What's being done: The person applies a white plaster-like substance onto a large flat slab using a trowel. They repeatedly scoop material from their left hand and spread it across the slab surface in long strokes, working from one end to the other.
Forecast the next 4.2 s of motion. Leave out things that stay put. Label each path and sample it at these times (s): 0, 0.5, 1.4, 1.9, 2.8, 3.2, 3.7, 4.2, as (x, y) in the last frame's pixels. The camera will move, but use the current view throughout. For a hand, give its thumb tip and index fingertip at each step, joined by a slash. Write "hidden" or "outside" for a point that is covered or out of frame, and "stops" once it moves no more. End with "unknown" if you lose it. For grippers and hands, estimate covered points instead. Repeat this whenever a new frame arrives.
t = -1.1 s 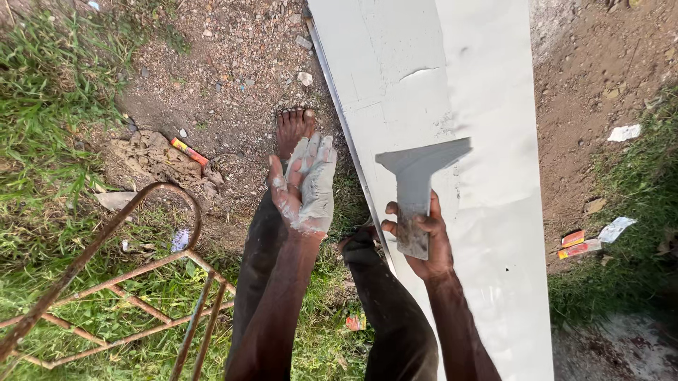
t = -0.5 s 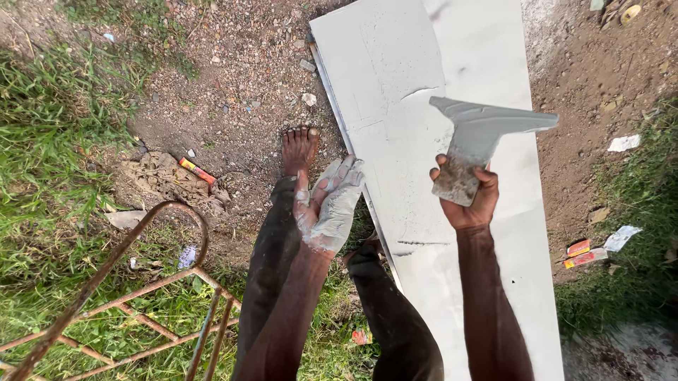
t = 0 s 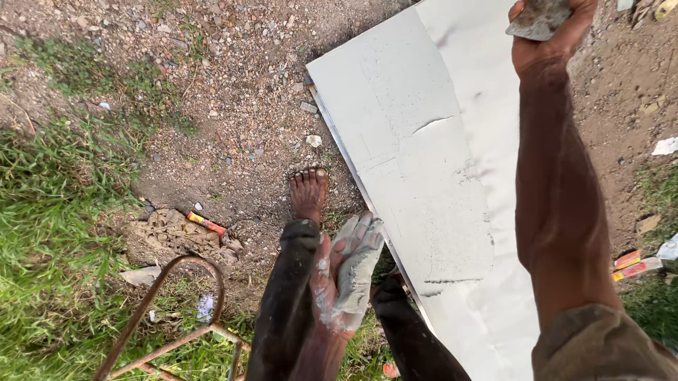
T-shaped putty scraper: (540, 15) (510, 11) (406, 217) (398, 230) (351, 65) (365, 95) (423, 217) (310, 299)
lump of grey putty: (357, 275) (358, 265) (310, 253) (305, 262) (316, 263) (310, 260) (320, 259) (311, 248)
left hand: (322, 241)/(357, 219) (326, 229)/(359, 214) (266, 221)/(308, 198) (247, 247)/(291, 205) (281, 234)/(311, 212) (270, 237)/(296, 216) (294, 240)/(314, 217) (258, 259)/(291, 225)
right hand: outside outside (444, 243)/(401, 254) (408, 268)/(405, 222) (357, 98)/(352, 59) (369, 133)/(366, 97) (456, 254)/(419, 208) (347, 358)/(322, 305)

